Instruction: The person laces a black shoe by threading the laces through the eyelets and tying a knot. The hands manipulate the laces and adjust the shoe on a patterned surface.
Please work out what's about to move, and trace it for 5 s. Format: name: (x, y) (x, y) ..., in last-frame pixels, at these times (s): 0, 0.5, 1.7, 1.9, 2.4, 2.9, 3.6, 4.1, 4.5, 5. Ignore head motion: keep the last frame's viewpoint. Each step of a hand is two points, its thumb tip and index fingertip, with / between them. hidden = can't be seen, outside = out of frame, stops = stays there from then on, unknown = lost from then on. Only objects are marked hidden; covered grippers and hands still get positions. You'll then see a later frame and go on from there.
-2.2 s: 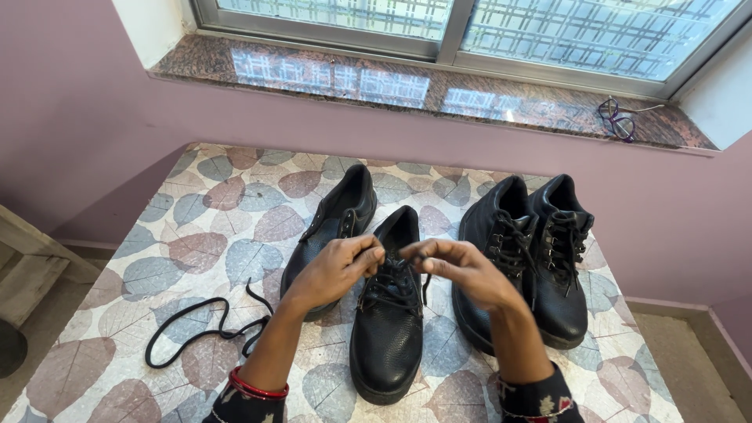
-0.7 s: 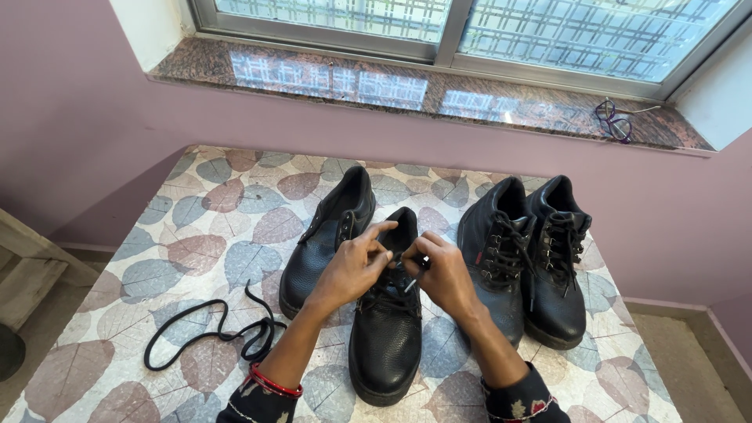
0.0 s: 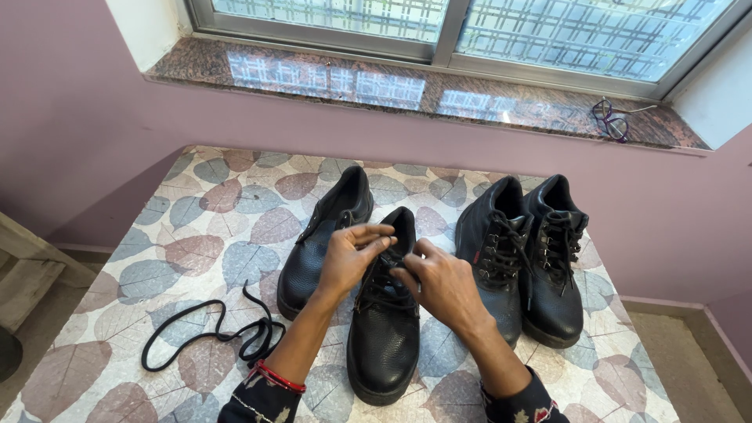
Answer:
black low-cut leather shoe: (384, 315) (384, 315) (395, 302) (405, 295) (423, 275) (414, 275) (392, 278) stops
black low-cut leather shoe: (323, 241) (323, 241) (323, 241) (323, 241) (323, 241) (321, 249) (338, 295) stops
black shoelace: (215, 333) (215, 333) (215, 333) (215, 333) (215, 333) (215, 333) (215, 333) (244, 330) (245, 331) (215, 326)
black shoelace: (385, 268) (389, 269) hidden hidden hidden (408, 247) stops
left hand: (389, 240)/(392, 227) (363, 228)/(361, 211) (386, 335)/(408, 254) (396, 328)/(417, 249) (421, 300)/(440, 225) (356, 243)/(340, 203) (344, 264)/(335, 224) (265, 285)/(245, 278) (303, 255)/(299, 237) (365, 260)/(366, 209)
right hand: (395, 273)/(412, 269) (415, 302)/(427, 303) (419, 330)/(412, 290) (428, 317)/(422, 282) (442, 300)/(435, 258) (445, 283)/(427, 250) (371, 300)/(360, 263) (361, 301)/(353, 263) (357, 270)/(354, 251) (392, 227)/(385, 228)

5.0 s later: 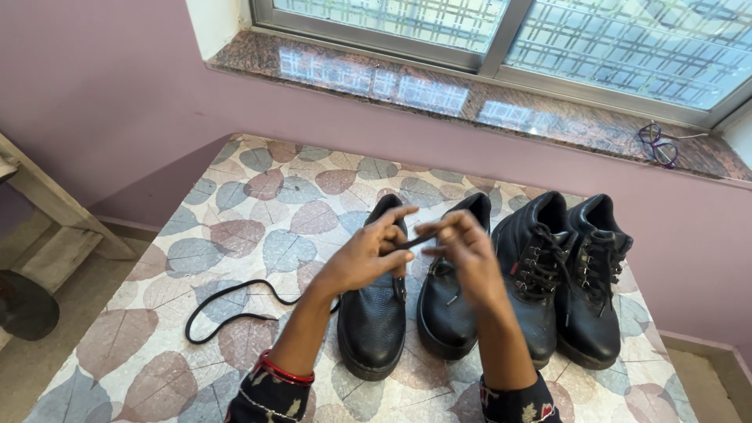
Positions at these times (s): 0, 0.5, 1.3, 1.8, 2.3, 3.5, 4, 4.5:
black shoelace: (282, 302) (362, 232) (419, 215) (430, 250) (449, 238) (421, 258) (415, 253) (409, 250)
left hand: (414, 257)/(418, 208) (367, 236)/(356, 249) (342, 218)/(332, 240) (431, 256)/(415, 263) (392, 249)/(396, 243) (415, 262)/(407, 256) (388, 265)/(389, 252) (395, 262)/(398, 253)
right hand: (444, 227)/(436, 228) (530, 212)/(527, 190) (621, 220)/(616, 222) (444, 258)/(444, 253) (519, 232)/(528, 223) (426, 260)/(423, 249) (416, 254)/(417, 249) (411, 254)/(413, 251)

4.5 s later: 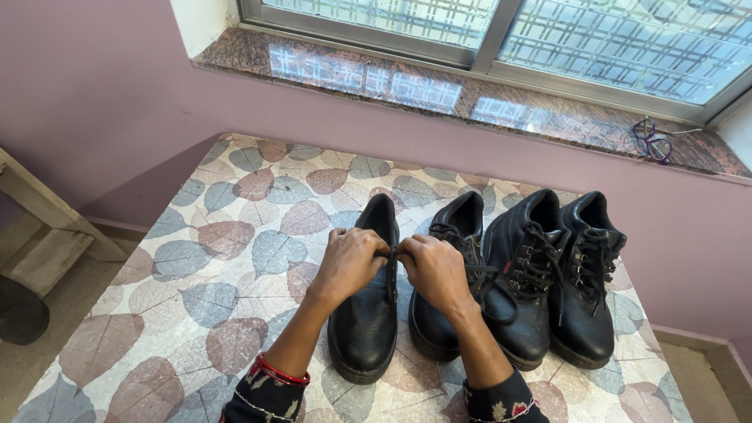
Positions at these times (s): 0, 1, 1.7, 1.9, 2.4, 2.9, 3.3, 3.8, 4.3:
black shoelace: (397, 251) (385, 255) (385, 257) (394, 251) (336, 228) (389, 255) (342, 218) (392, 252) (313, 220)
left hand: (385, 263)/(388, 254) (370, 257)/(367, 255) (371, 219)/(380, 227) (402, 262)/(395, 247) (255, 194)/(263, 210) (392, 265)/(389, 248) (310, 188)/(327, 202) (397, 259)/(394, 242) (300, 188)/(304, 191)
right hand: (400, 255)/(402, 252) (387, 277)/(398, 254) (392, 276)/(404, 252) (393, 273)/(405, 251) (394, 277)/(405, 252) (400, 279)/(400, 250) (393, 280)/(405, 254) (436, 259)/(403, 247) (441, 258)/(405, 246)

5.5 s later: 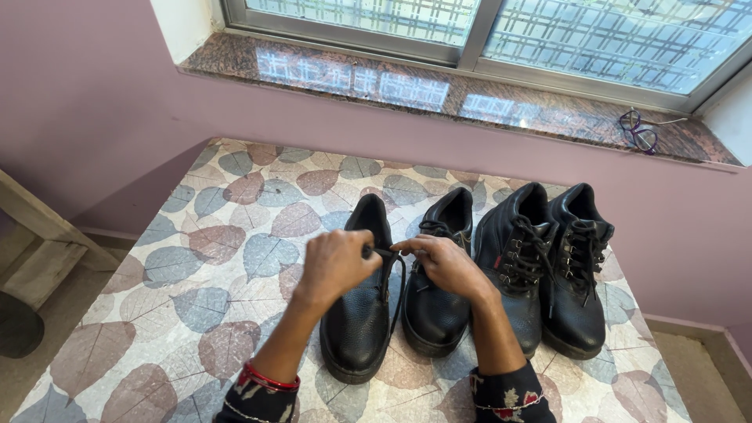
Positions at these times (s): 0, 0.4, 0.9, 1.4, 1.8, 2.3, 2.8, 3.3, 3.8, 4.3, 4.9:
black shoelace: (378, 251) (354, 251) (399, 293) (390, 270) (400, 261) (384, 302) (384, 273) (381, 271) (382, 271) (347, 276) (333, 279)
left hand: (373, 254)/(369, 248) (336, 252)/(331, 246) (386, 308)/(398, 250) (395, 284)/(394, 195) (400, 281)/(392, 191) (342, 293)/(317, 289) (333, 295)/(322, 288) (330, 293)/(328, 287) (332, 294)/(329, 288) (330, 288)/(329, 281) (281, 237)/(280, 242)
right hand: (416, 253)/(395, 247) (417, 252)/(396, 245) (416, 255)/(399, 246) (400, 266)/(397, 252) (439, 247)/(431, 237) (446, 230)/(450, 216) (352, 312)/(351, 295) (357, 299)/(357, 297) (347, 288)/(351, 285) (347, 290)/(339, 268) (357, 288)/(344, 276)

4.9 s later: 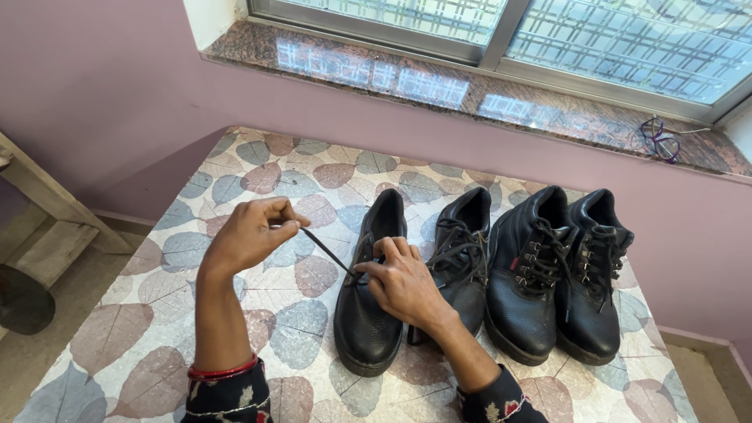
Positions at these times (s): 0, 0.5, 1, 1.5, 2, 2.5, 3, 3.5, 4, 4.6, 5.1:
black shoelace: (348, 270) (379, 282) (363, 279) (312, 249) (350, 284) (326, 255) (348, 274) (322, 249) (345, 258) (394, 268) (375, 254)
left hand: (299, 225)/(297, 231) (344, 274)/(345, 261) (348, 282)/(347, 277) (261, 213)/(287, 220) (345, 283)/(342, 264) (321, 216)/(321, 230) (346, 286)/(339, 277) (328, 237)/(335, 242) (369, 269)/(360, 265) (401, 287)/(420, 202) (377, 244)/(377, 237)
right hand: (372, 280)/(359, 268) (393, 269)/(381, 247) (360, 298)/(361, 253) (353, 304)/(369, 257) (390, 264)/(371, 253) (398, 271)/(374, 254) (407, 272)/(384, 248) (406, 273)/(388, 251) (413, 259)/(403, 239) (407, 268)/(406, 242) (461, 247)/(450, 234)

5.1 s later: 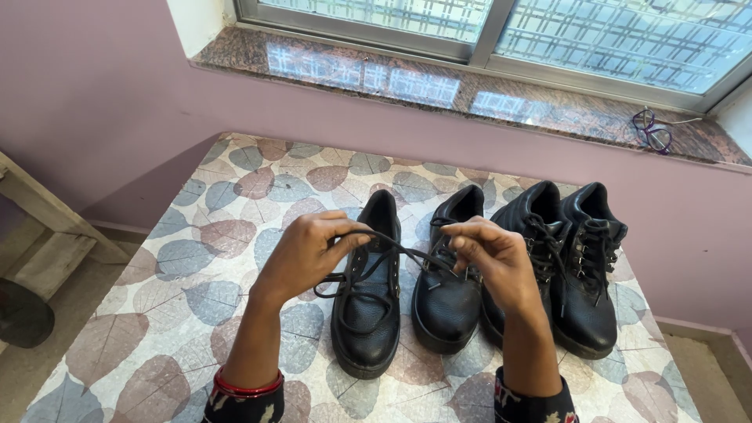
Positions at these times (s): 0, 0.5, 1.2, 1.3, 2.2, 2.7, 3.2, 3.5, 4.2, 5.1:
black shoelace: (367, 253) (386, 253) (382, 219) (377, 230) (403, 367) (404, 368) (404, 368) (401, 368) (351, 274) (353, 278)
left hand: (368, 243)/(368, 236) (396, 259)/(391, 258) (319, 220)/(321, 216) (279, 209)/(282, 205) (381, 287)/(378, 279) (385, 287)/(380, 289) (390, 295)/(381, 285) (377, 286)/(376, 282) (330, 208)/(339, 210) (358, 241)/(351, 246)
right hand: (452, 242)/(441, 229) (427, 270)/(418, 264) (623, 217)/(611, 201) (661, 220)/(654, 208) (414, 283)/(411, 278) (401, 287)/(404, 277) (396, 292)/(395, 262) (393, 293)/(397, 265) (418, 342)/(379, 309) (392, 289)/(386, 252)

